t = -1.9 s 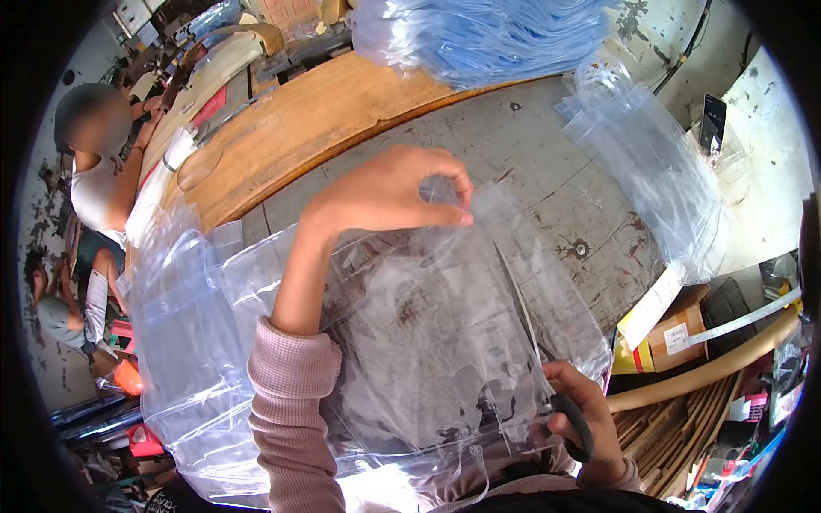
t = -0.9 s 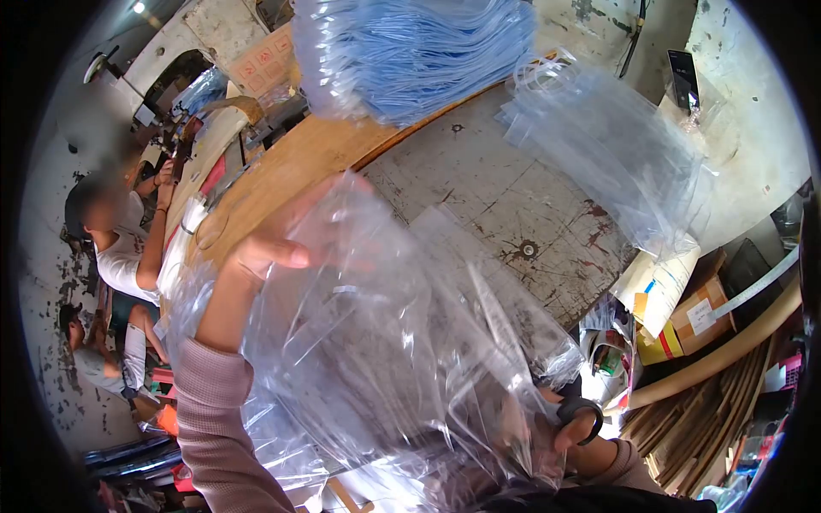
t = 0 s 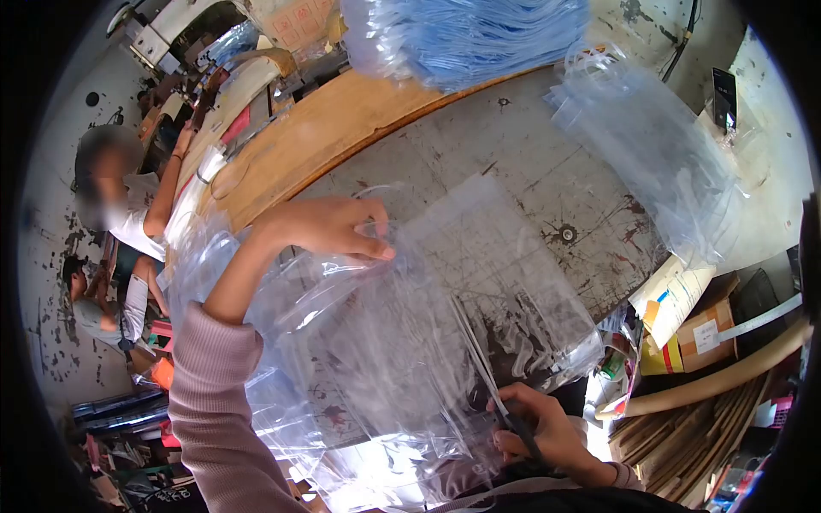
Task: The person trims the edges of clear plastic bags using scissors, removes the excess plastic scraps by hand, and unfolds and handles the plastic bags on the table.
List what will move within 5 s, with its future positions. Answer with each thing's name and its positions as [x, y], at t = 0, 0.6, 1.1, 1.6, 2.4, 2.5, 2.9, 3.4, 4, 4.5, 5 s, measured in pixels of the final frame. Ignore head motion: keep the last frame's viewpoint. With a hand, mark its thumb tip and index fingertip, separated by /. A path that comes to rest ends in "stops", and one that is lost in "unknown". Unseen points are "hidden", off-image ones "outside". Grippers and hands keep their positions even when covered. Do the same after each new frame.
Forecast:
black-handled scissors: [494, 391] [510, 376] [514, 381] [514, 376] [514, 374] [515, 371] [515, 371] [514, 368] [515, 364] stops
clear plastic bag with handles: [366, 359] [371, 324] stops
left hand: [387, 261]/[380, 243] [453, 356]/[434, 280] [460, 356]/[437, 279] [464, 369]/[480, 334] [462, 370]/[481, 337] [463, 371]/[481, 338] [462, 373]/[481, 339] [463, 375]/[483, 340] [467, 376]/[482, 343] [470, 379]/[484, 340] [471, 379]/[478, 335]
right hand: [493, 441]/[491, 405] [499, 428]/[498, 399] [500, 437]/[502, 394] [493, 443]/[506, 388] [497, 440]/[510, 384] stops

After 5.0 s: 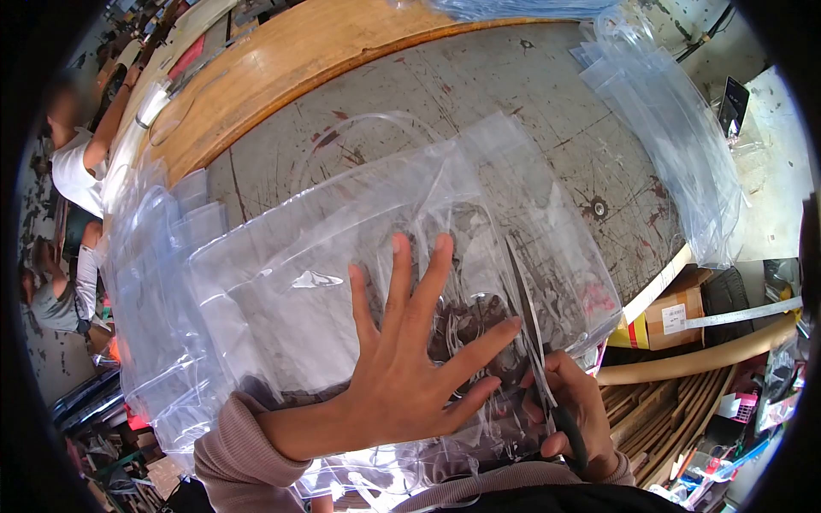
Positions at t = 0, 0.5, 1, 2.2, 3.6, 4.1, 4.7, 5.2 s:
black-handled scissors: [538, 359] [537, 359] [539, 358] [612, 196] [577, 193] [576, 194] stops
clear plastic bag with handles: [353, 308] [353, 308] [352, 308] [348, 291] stops
right hand: [537, 458]/[530, 376] [525, 453]/[529, 374] [537, 452]/[530, 369] [604, 258]/[646, 223] [586, 249]/[600, 231] stops

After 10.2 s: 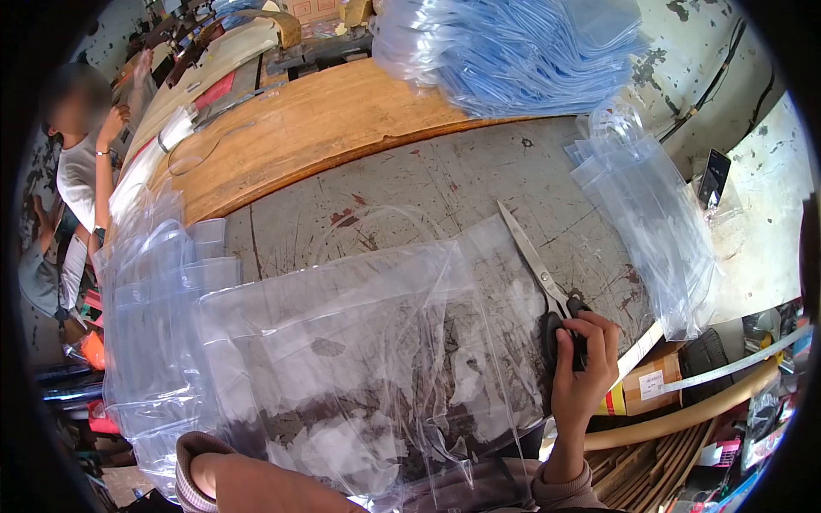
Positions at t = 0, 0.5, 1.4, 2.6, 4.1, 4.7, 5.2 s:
right hand: [563, 333]/[571, 325] [564, 333]/[572, 325] [563, 332]/[571, 324] [564, 333]/[573, 326] [621, 359]/[685, 335] [603, 374]/[597, 380] [652, 349]/[727, 427]

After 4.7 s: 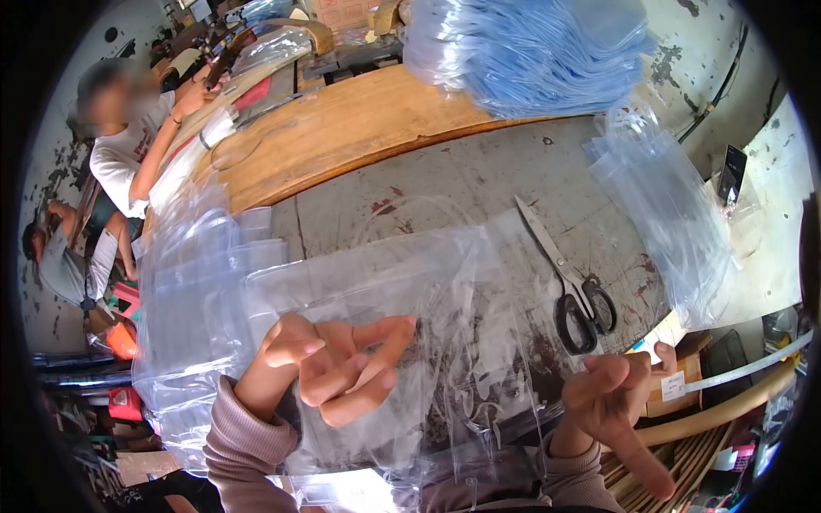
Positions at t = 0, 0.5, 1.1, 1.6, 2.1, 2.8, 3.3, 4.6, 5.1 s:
left hand: [385, 321]/[397, 325] [388, 325]/[407, 332] [454, 394]/[472, 329] [467, 429]/[496, 339] [473, 428]/[499, 344] [483, 401]/[516, 388] [476, 399]/[514, 393] [490, 399]/[490, 375] [489, 402]/[490, 375]
right hand: [613, 342]/[607, 345] [659, 322]/[733, 398] [641, 314]/[726, 339] [580, 318]/[597, 289] [531, 363]/[529, 350] [521, 354]/[520, 342] [659, 171]/[667, 162] [508, 330]/[516, 330] [512, 328]/[515, 329]

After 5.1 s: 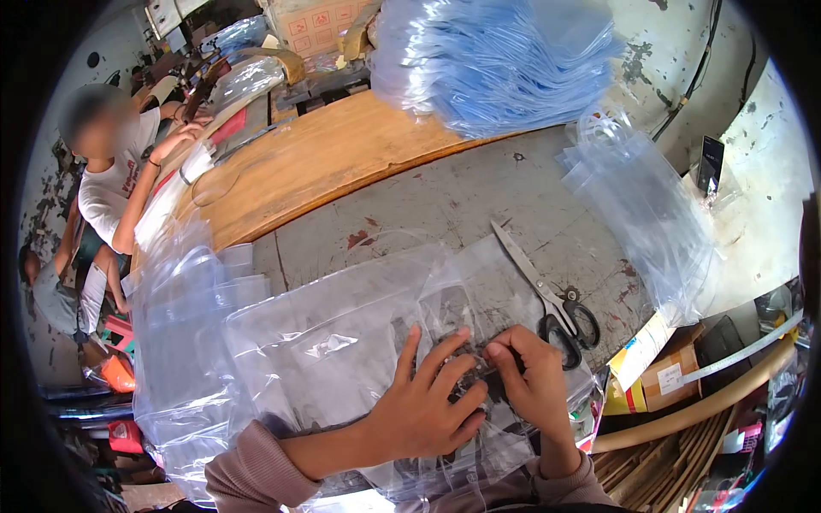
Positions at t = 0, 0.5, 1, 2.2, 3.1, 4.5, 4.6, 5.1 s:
black-handled scissors: [545, 292] [545, 292] [545, 292] [545, 292] [546, 292] [525, 427] [527, 429] [523, 419]
clear plastic bag with handles: [359, 359] [364, 362] [366, 375] [389, 394] [391, 392] [391, 405] stops
left hand: [477, 419]/[475, 395] [477, 417]/[476, 391] [477, 399]/[477, 374] [467, 321]/[425, 312] [419, 302]/[430, 282] [455, 313]/[435, 310] [457, 309]/[435, 309] [456, 306]/[433, 308]
right hand: [492, 348]/[496, 349] [481, 354]/[493, 352] [474, 389]/[472, 377] [509, 403]/[503, 388] [565, 333]/[575, 302] [534, 504]/[532, 448] [533, 504]/[533, 445] [528, 503]/[528, 446]

